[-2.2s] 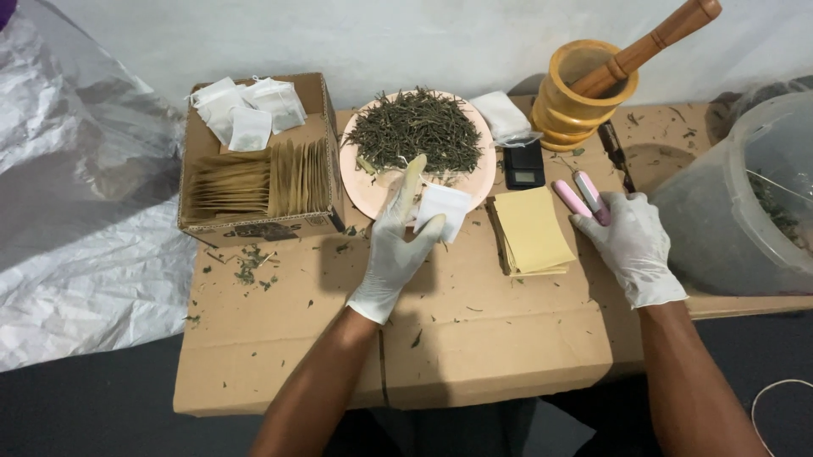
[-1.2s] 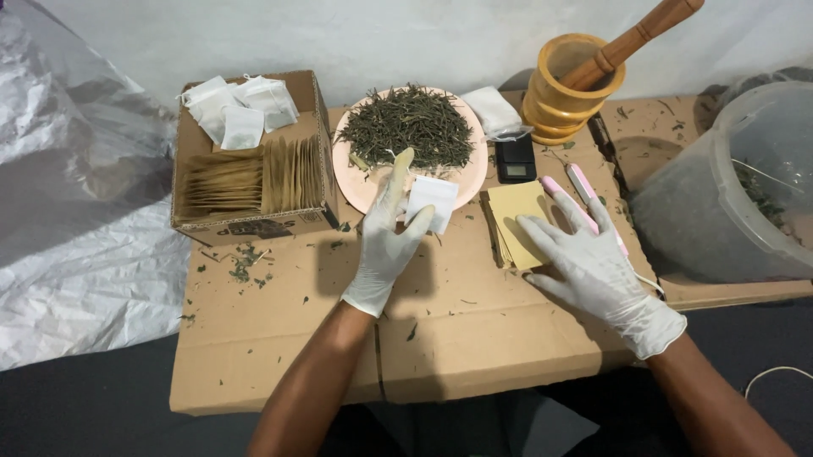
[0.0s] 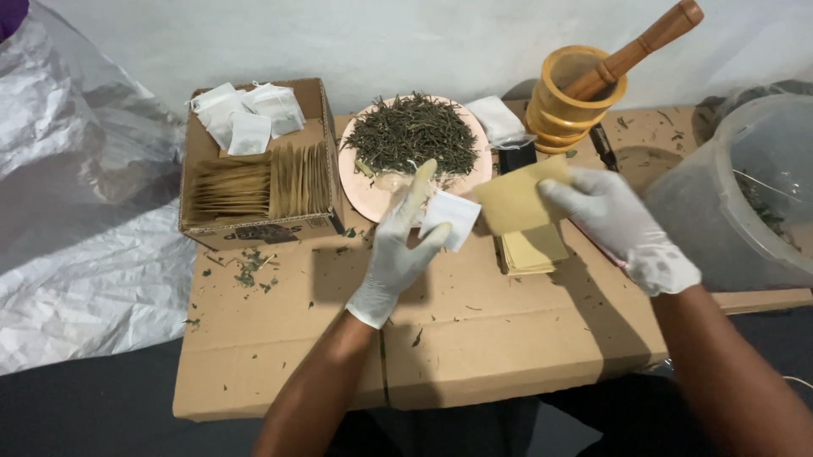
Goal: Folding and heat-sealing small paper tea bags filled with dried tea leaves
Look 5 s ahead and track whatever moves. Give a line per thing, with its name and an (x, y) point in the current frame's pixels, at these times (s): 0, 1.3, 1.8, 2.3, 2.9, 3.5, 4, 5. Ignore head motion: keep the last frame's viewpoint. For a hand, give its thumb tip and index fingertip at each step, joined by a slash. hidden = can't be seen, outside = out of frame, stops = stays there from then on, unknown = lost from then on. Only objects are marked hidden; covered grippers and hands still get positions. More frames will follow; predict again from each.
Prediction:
white tea bag: (451, 220) (454, 235) (449, 238) (492, 214) (501, 242) (507, 263) (501, 288) (489, 286)
brown paper pouch: (521, 197) (460, 258) (457, 253) (441, 229) (453, 239) (464, 232) (467, 238) (464, 263)
left hand: (445, 228)/(430, 166) (461, 238)/(449, 182) (456, 235)/(439, 176) (431, 222)/(402, 163) (388, 183)/(448, 186) (436, 227)/(420, 210) (476, 240)/(459, 245) (468, 247)/(456, 251)
right hand: (546, 193)/(541, 187) (471, 231)/(460, 205) (470, 234)/(471, 222) (511, 205)/(503, 160) (472, 244)/(470, 208) (496, 240)/(508, 241) (466, 263)/(485, 263) (473, 256)/(483, 268)

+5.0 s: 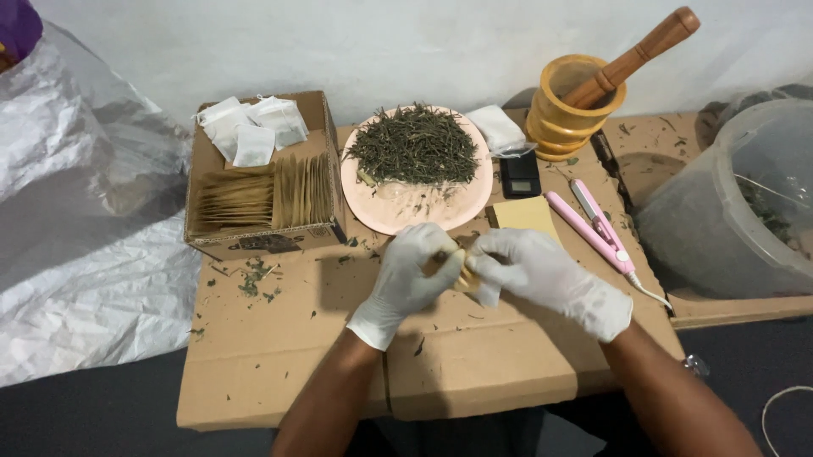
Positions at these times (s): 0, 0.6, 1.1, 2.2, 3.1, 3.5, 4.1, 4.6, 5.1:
white tea bag: (488, 293) (480, 300) (474, 306) (504, 315) (517, 234) (498, 233) (479, 220) (474, 225) (472, 227)
brown paper pouch: (464, 270) (463, 254) (458, 269) (479, 281) (465, 256) (464, 254) (453, 244) stops
left hand: (467, 254)/(454, 259) (467, 259)/(450, 266) (478, 282)/(467, 249) (480, 314)/(492, 243) (489, 287)/(459, 210) (491, 292)/(455, 204) (482, 273)/(436, 193) (479, 269)/(442, 199) (479, 264)/(443, 197)
right hand: (472, 264)/(482, 275) (475, 264)/(489, 252) (466, 274)/(474, 278) (496, 298)/(494, 281) (530, 235)/(517, 209) (497, 234)/(492, 210) (485, 219)/(483, 185) (476, 231)/(483, 227) (480, 236)/(483, 226)

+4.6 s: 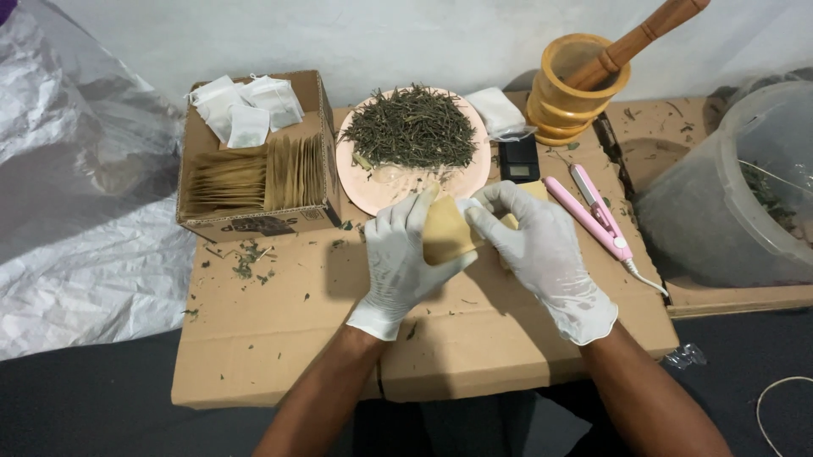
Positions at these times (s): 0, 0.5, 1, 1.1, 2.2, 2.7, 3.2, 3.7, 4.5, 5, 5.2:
brown paper pouch: (446, 230) (443, 227) (448, 228) (447, 228) (447, 211) (431, 228) (445, 234) (428, 202) (479, 243) (474, 257) (476, 264)
left hand: (474, 255)/(435, 182) (473, 250)/(437, 181) (473, 249)/(441, 184) (473, 247)/(440, 185) (416, 230)/(419, 210) (408, 226)/(428, 230) (427, 237)/(431, 247) (414, 177)/(421, 186) (484, 238)/(473, 238) (474, 230)/(466, 233) (473, 235)/(467, 236)
right hand: (469, 216)/(477, 212) (474, 222)/(477, 211) (479, 217)/(478, 213) (475, 220)/(472, 216) (485, 225)/(474, 221) (472, 249)/(456, 248) (472, 258)/(449, 250) (480, 236)/(496, 193) (479, 238)/(488, 244) (484, 242)/(500, 265) (486, 240)/(492, 257)

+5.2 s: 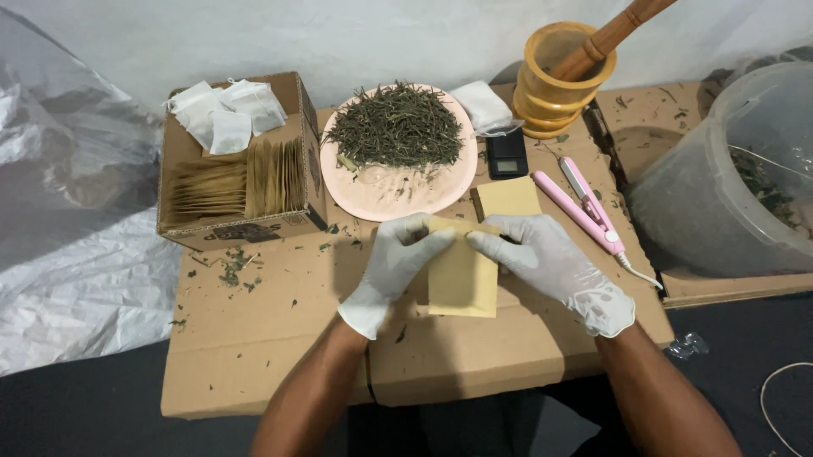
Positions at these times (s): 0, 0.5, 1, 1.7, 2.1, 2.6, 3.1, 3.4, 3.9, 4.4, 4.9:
brown paper pouch: (462, 268) (463, 275) (468, 281) (463, 271) (468, 275) (458, 263) (458, 265) (464, 243) (436, 218) (444, 230) (472, 256)
pink mini heat sealer: (583, 208) (583, 208) (583, 208) (583, 208) (583, 208) (583, 208) (583, 208) (583, 208) (582, 206) (591, 203) (511, 243)
left hand: (458, 238)/(452, 239) (445, 235)/(449, 222) (443, 251)/(453, 243) (454, 243)/(457, 228) (459, 244)/(461, 238) (444, 229)/(446, 229) (458, 237)/(455, 230) (468, 247)/(461, 240) (434, 219)/(425, 196) (432, 233)/(439, 217) (469, 257)/(468, 242)
right hand: (471, 243)/(479, 259) (484, 239)/(474, 223) (491, 236)/(482, 227) (486, 245)/(484, 246) (473, 247)/(476, 247) (483, 243)/(486, 239) (474, 239)/(477, 241) (481, 220)/(480, 218) (563, 226)/(596, 194) (589, 224)/(599, 189) (505, 264)/(505, 227)

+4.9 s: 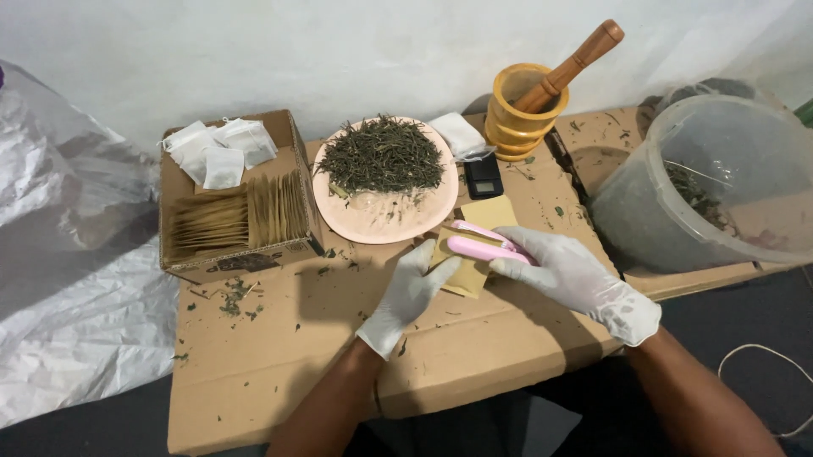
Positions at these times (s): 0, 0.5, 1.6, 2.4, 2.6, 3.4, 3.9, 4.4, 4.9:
brown paper pouch: (461, 264) (457, 264) (454, 240) (464, 251) (464, 252) (469, 260) (464, 266) (463, 263) (471, 272)
pink mini heat sealer: (497, 249) (485, 237) (483, 252) (482, 249) (483, 249) (486, 262) stops
left hand: (459, 265)/(457, 252) (457, 260)/(452, 257) (470, 266)/(463, 238) (457, 272)/(492, 253) (460, 264)/(492, 254) (461, 264)/(464, 255) (451, 259)/(454, 259) (451, 253)/(455, 257) (483, 267)/(490, 245)
right hand: (493, 267)/(490, 236) (479, 253)/(476, 229) (482, 266)/(475, 247) (485, 263)/(474, 234) (486, 264)/(474, 233) (479, 274)/(471, 252) (476, 277)/(468, 253) (477, 281)/(470, 257) (477, 280)/(475, 259)

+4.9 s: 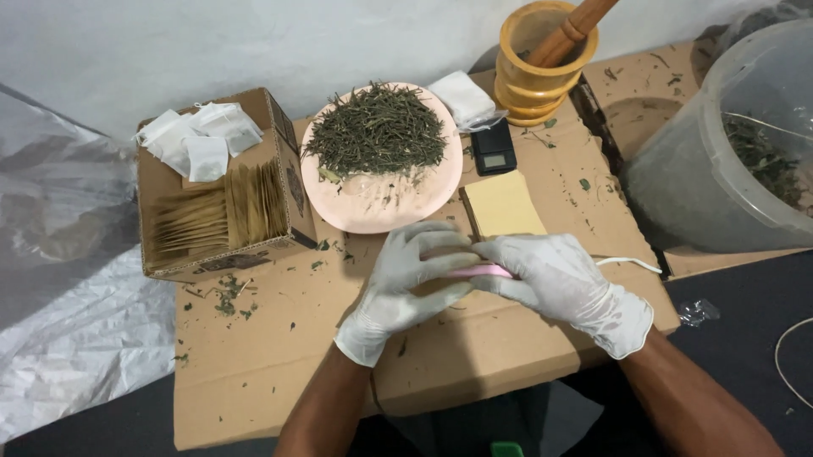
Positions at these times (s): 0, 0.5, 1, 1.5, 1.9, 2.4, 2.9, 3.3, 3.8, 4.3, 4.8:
brown paper pouch: (460, 292) (462, 292) (464, 270) (462, 265) (461, 265) hidden hidden hidden hidden (455, 299) (450, 297)
left hand: (475, 284)/(482, 259) (472, 281)/(481, 269) (470, 272)/(473, 260) (453, 263)/(452, 258) (447, 262)/(445, 256) (476, 281)/(480, 265) (480, 287)/(489, 270) (478, 286)/(484, 270) (471, 288)/(482, 257) (471, 288)/(471, 258) (463, 288)/(456, 261)

